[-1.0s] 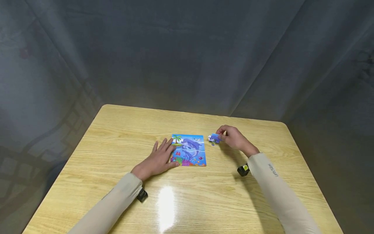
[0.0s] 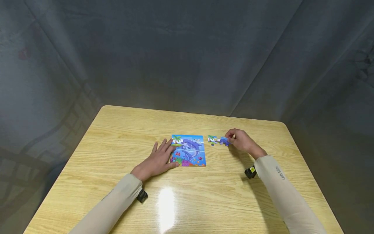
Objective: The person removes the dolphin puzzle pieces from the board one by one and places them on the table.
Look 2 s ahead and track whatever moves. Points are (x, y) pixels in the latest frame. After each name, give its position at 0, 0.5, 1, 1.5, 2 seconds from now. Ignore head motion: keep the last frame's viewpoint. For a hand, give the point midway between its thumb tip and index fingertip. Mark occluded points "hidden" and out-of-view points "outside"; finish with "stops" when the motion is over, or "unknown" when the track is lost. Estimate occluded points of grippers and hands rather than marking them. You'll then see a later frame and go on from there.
right hand: (230, 140) (229, 140) (228, 139) (228, 139) (217, 139)

